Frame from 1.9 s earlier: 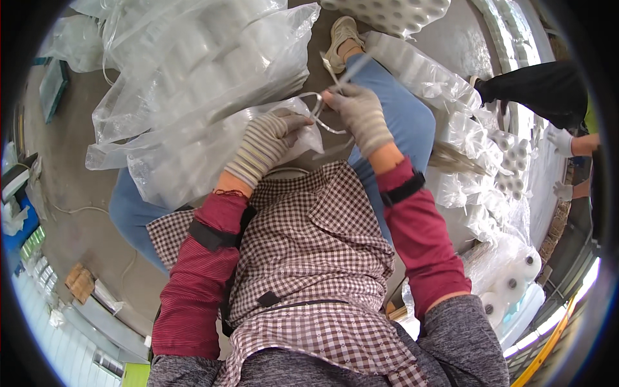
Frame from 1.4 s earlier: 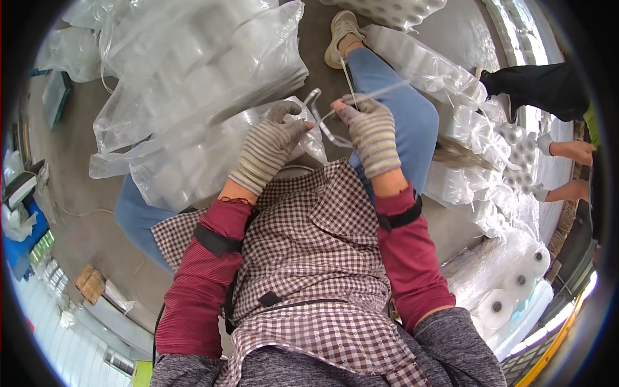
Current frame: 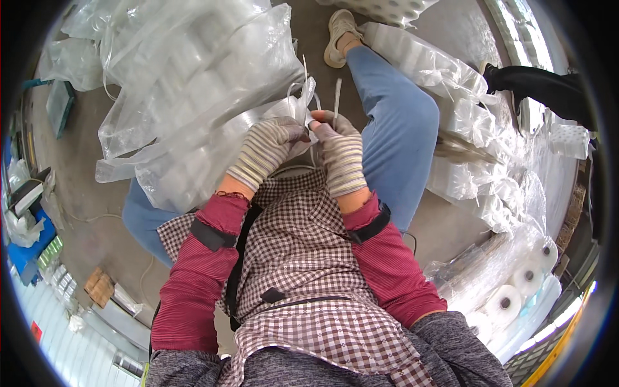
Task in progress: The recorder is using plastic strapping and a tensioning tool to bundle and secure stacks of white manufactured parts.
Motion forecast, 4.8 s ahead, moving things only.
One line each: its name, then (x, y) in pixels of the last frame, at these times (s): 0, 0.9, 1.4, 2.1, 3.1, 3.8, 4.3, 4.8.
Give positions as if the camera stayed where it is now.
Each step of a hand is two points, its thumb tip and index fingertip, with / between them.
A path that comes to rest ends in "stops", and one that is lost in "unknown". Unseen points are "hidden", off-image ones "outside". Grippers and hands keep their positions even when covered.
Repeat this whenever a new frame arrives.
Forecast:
white plastic strap: (314, 111) (317, 111) (315, 111) (322, 111) (307, 110) (326, 114) (330, 114) (318, 76)
left hand: (294, 141)/(307, 137) (298, 125)/(279, 105) (293, 120)/(290, 119) (299, 127)/(295, 123) (274, 104)/(272, 101) (306, 127)/(305, 120) (302, 120)/(305, 128) (313, 120)/(306, 125)
right hand: (312, 117)/(313, 111) (325, 110)/(324, 109) (310, 115)/(309, 117) (311, 116)/(309, 119) (292, 127)/(301, 123) (318, 113)/(314, 123) (326, 110)/(320, 124) (327, 82)/(333, 74)

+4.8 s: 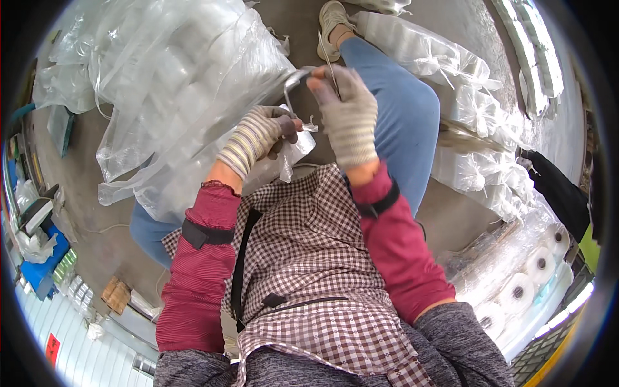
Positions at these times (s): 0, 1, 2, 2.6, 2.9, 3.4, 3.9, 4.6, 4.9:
plastic-wrapped bundle of white rolls: (221, 168) (223, 168) (199, 192) (214, 179) (211, 182) (201, 185) (212, 177) (212, 182) (209, 192)
white plastic strap: (302, 77) (300, 105) (222, 233) (241, 237) (249, 238) (235, 205) (248, 213) (239, 199) (223, 178)
left hand: (302, 124)/(296, 129) (288, 127)/(283, 117) (223, 242)/(227, 231) (216, 187)/(215, 170) (221, 185)/(217, 171) (204, 171)/(210, 166) (205, 147)/(206, 147) (214, 167)/(214, 165) (223, 183)/(224, 182)
right hand: (311, 83)/(317, 74) (294, 127)/(296, 122) (211, 260)/(213, 268) (248, 224)/(246, 232) (245, 239)/(248, 245) (244, 203)/(252, 201) (246, 194)/(250, 193) (221, 179)/(237, 170) (212, 169)/(215, 160)

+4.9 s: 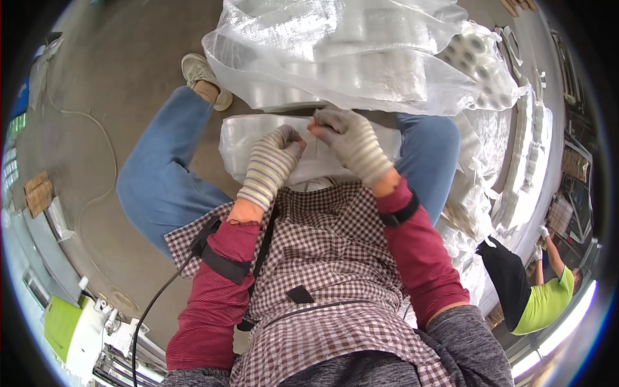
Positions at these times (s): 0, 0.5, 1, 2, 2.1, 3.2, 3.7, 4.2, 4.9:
plastic-wrapped bundle of white rolls: (309, 147) (307, 141) (313, 139) (310, 132) (311, 133) (313, 143) (311, 144) (315, 150) (304, 142)
white plastic strap: (306, 141) (306, 137) (310, 175) (238, 140) (237, 139) (342, 167) (364, 213) (374, 203) (386, 195)
left hand: (302, 146)/(300, 145) (303, 141)/(300, 134) (258, 159)/(264, 142) (252, 156)/(268, 121) (254, 154)/(268, 122) (228, 108)/(238, 126) (233, 104)/(240, 119) (232, 102)/(239, 118) (225, 107)/(249, 110)
right hand: (308, 126)/(310, 120) (310, 124)/(306, 118) (368, 154)/(359, 144) (248, 156)/(243, 142) (247, 156)/(241, 141) (341, 173)/(348, 164) (370, 246)/(352, 229) (433, 232)/(435, 217) (291, 125)/(302, 106)

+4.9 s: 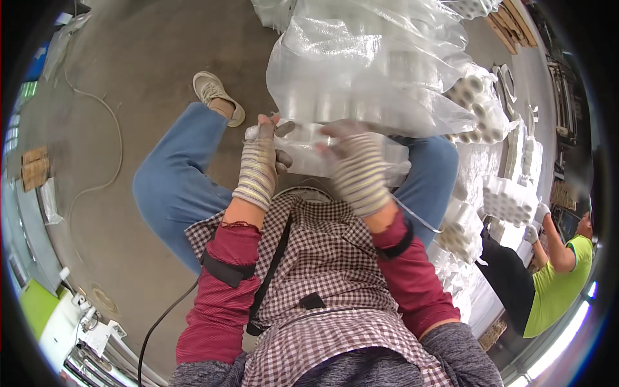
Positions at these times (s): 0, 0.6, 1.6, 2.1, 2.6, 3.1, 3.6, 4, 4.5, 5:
white plastic strap: (399, 205) (383, 192) (374, 155) (281, 179) (233, 201) (244, 93) (333, 127) (306, 128) (302, 137) (304, 141)
left hand: (262, 114)/(279, 123) (270, 152)/(273, 125) (272, 126)/(275, 137) (288, 120)/(288, 130) (299, 165)/(290, 158) (296, 158)/(291, 151) (285, 111)/(284, 124) (287, 115)/(289, 124) (292, 143)/(290, 136) (297, 148)/(297, 144)
right hand: (323, 139)/(333, 124) (270, 144)/(263, 140) (352, 158)/(351, 174) (238, 203)/(244, 200) (266, 282)/(251, 269) (264, 110)/(262, 112) (376, 135)/(377, 130) (324, 135)/(320, 129) (318, 152)/(313, 146) (315, 156)/(313, 147)

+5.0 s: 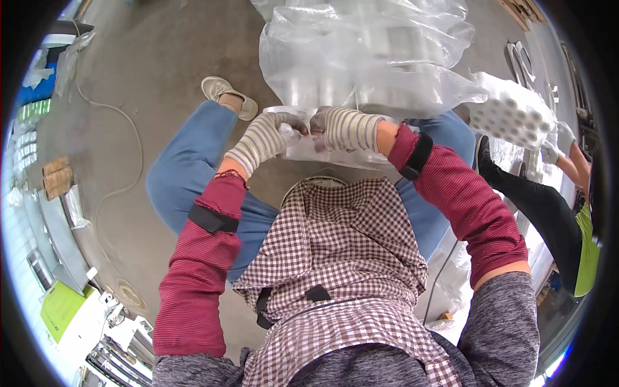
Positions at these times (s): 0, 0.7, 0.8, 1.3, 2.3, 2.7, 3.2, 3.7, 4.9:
plastic-wrapped bundle of white rolls: (337, 140) (340, 146) (347, 151) (345, 139) (331, 146) (333, 147) (337, 143) (339, 148) (341, 143)
white plastic strap: (308, 131) (305, 151) (304, 154) (302, 170) (242, 98) (221, 82) (316, 136) (314, 150) (320, 138)
left hand: (301, 138)/(301, 134) (286, 113)/(293, 131) (285, 114)/(294, 133) (275, 104)/(280, 124) (300, 158)/(297, 154) (302, 164)/(296, 158) (295, 153)/(288, 154) (308, 156)/(296, 160) (296, 148)/(294, 140)
right hand: (319, 144)/(318, 135) (324, 184)/(329, 181) (315, 152)/(319, 157) (280, 214)/(288, 211) (280, 93)/(283, 91) (254, 81)/(251, 94) (328, 135)/(337, 131) (259, 235)/(266, 228) (351, 111)/(345, 121)

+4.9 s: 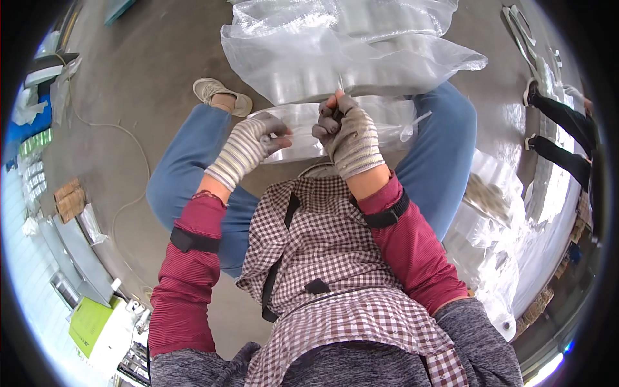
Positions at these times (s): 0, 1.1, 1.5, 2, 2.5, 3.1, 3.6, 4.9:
plastic-wrapped bundle of white rolls: (334, 128) (339, 129) (337, 127) (333, 127) (333, 129) (332, 130) (336, 126) (515, 134)
white plastic strap: (308, 126) (293, 115) (285, 166) (274, 159) (281, 170) (287, 148) (281, 148) (529, 146)
left hand: (288, 138)/(285, 130) (290, 140)/(290, 133) (285, 149)/(290, 132) (275, 138)/(269, 124) (274, 133)/(276, 125) (246, 144)/(246, 142) (233, 128)/(231, 120) (506, 129)/(501, 124)
right hand: (339, 93)/(334, 105) (292, 148)/(294, 151) (281, 178)/(282, 169) (284, 137)/(290, 129) (282, 137)/(287, 129) (289, 140)/(288, 134) (314, 145)/(315, 135) (547, 163)/(541, 165)

